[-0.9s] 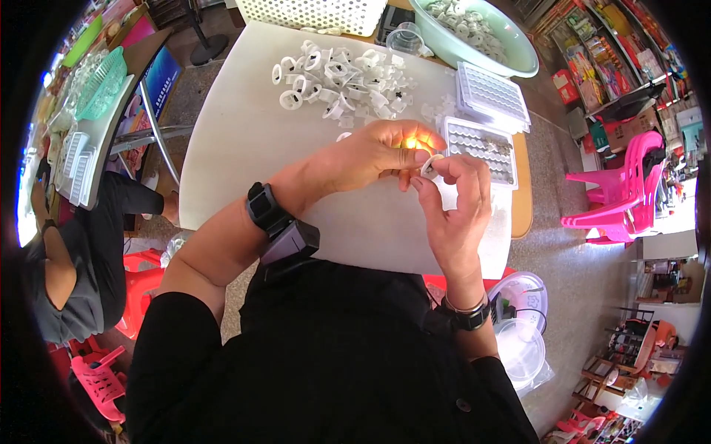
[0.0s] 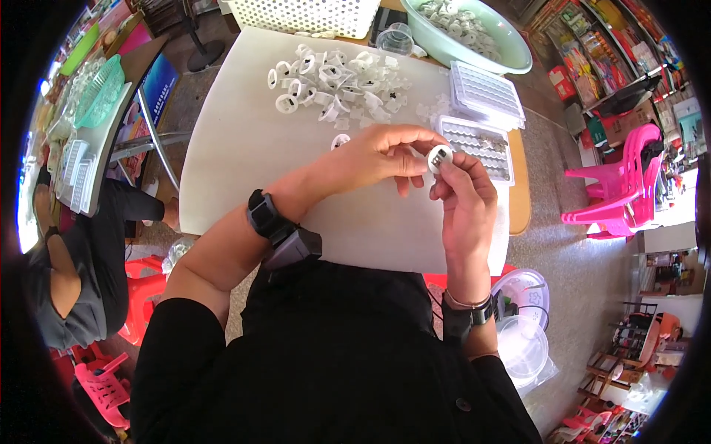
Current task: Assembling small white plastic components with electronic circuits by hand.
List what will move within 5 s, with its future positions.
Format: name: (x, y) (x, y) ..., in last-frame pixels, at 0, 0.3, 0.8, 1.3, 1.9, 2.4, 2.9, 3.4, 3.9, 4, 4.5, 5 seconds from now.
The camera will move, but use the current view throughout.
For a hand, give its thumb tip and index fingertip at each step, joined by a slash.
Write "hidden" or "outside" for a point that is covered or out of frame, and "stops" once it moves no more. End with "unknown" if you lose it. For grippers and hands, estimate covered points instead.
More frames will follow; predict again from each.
round white plastic LED base: (440, 158) (410, 95) (407, 95) (414, 105) (428, 136) (432, 159) (433, 161) (434, 159) (427, 155) (429, 157) (421, 155) (418, 161)
small translucent plastic battery cover: hidden (391, 160) (393, 157) (398, 199) (454, 183) (445, 170) (445, 172) (437, 164) hidden hidden hidden hidden
left hand: (429, 155)/(445, 149) (397, 102)/(412, 99) (391, 96)/(407, 102) (399, 106)/(415, 108) (415, 134)/(432, 131) (422, 157)/(435, 156) (423, 159)/(435, 155) (424, 154)/(436, 149) (419, 158)/(427, 147) (419, 159)/(426, 149) (412, 157)/(417, 151) (414, 157)/(414, 156)
right hand: (448, 165)/(446, 158) (446, 161)/(445, 152) (402, 169)/(398, 160) (412, 210)/(407, 195) (460, 183)/(461, 175) (449, 171)/(452, 161) (448, 173)/(451, 164) (443, 170)/(450, 156) (434, 168)/(440, 150) (435, 167)/(440, 151) (428, 163)/(431, 154) (427, 170)/(433, 160)

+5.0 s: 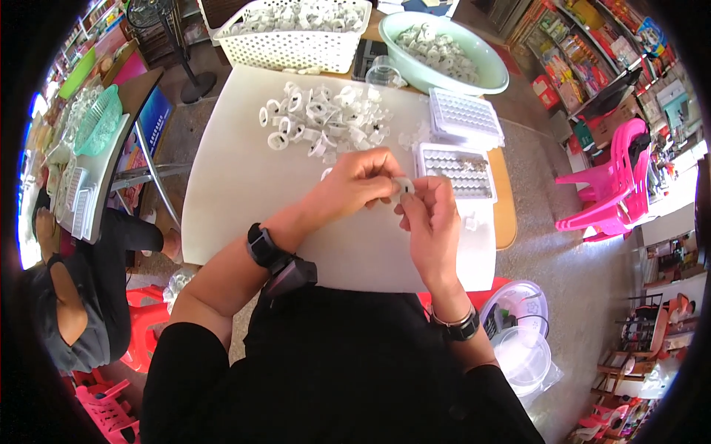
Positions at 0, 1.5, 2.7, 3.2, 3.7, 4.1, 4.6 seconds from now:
round white plastic LED base: (327, 174) (332, 175) (389, 209) (420, 174) (413, 173) (416, 174) (422, 176)
left hand: (399, 184)/(399, 184) (334, 183)/(337, 160) (383, 196)/(393, 193) (410, 159)/(424, 164) (404, 157)/(419, 165) (409, 160)/(423, 167) (416, 168)/(430, 171)
right hand: (411, 196)/(417, 186) (387, 222)/(383, 215) (396, 213)/(396, 214) (480, 174)/(487, 156) (447, 200)/(448, 176) (481, 185)/(479, 178) (468, 182)/(471, 178)

